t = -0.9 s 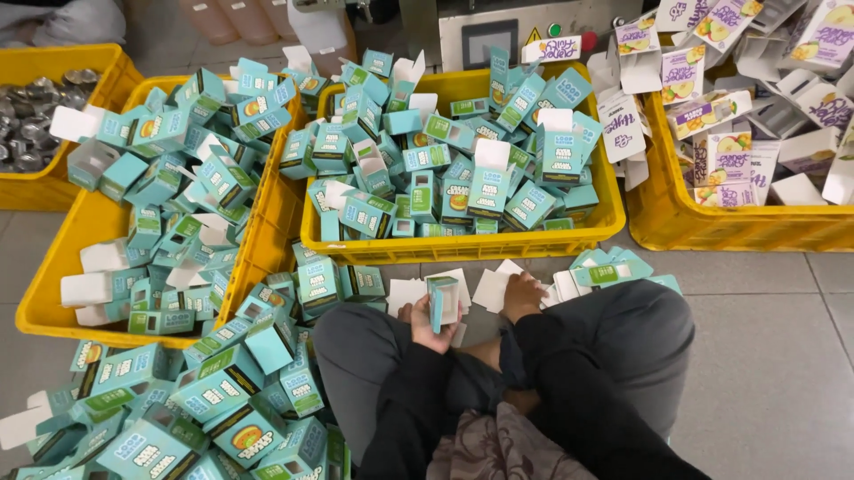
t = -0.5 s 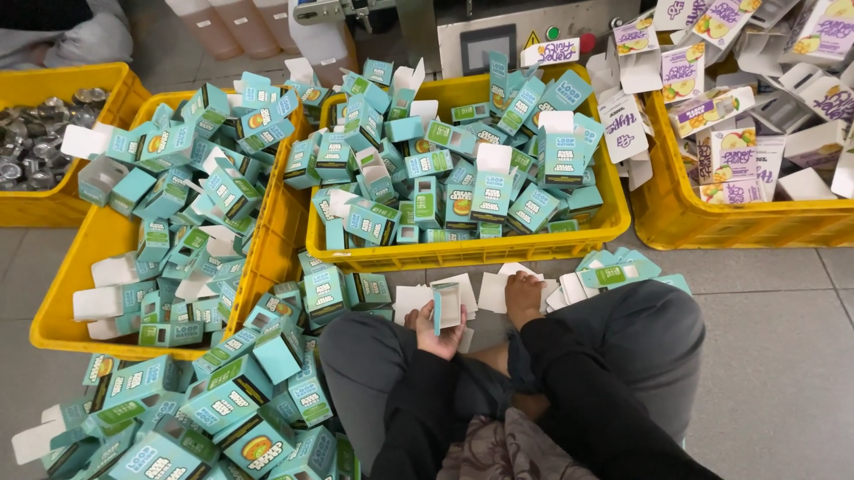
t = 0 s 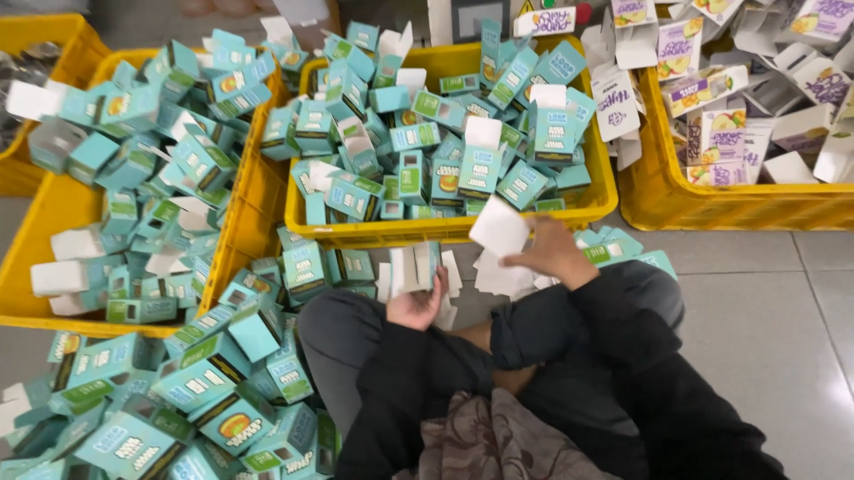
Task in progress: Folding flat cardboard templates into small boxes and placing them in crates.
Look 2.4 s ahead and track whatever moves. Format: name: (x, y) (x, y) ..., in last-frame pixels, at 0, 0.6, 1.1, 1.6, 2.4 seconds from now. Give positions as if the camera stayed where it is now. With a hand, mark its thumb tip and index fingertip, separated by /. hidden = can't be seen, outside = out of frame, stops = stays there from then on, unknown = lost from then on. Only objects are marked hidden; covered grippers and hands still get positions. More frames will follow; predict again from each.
teal cardboard box with window: (415, 268) (432, 250) (418, 258) (325, 244) (340, 254)
white square card insert: (499, 228) (493, 208) (486, 209) (508, 258) (514, 267)
left hand: (406, 267)/(425, 266) (411, 225)/(438, 226) (406, 234)/(447, 239) (317, 236)/(350, 225) (318, 253)/(352, 241)
right hand: (501, 263)/(528, 226) (514, 251)/(530, 152) (524, 216)/(522, 216) (474, 254)/(472, 256) (414, 294)/(412, 266)

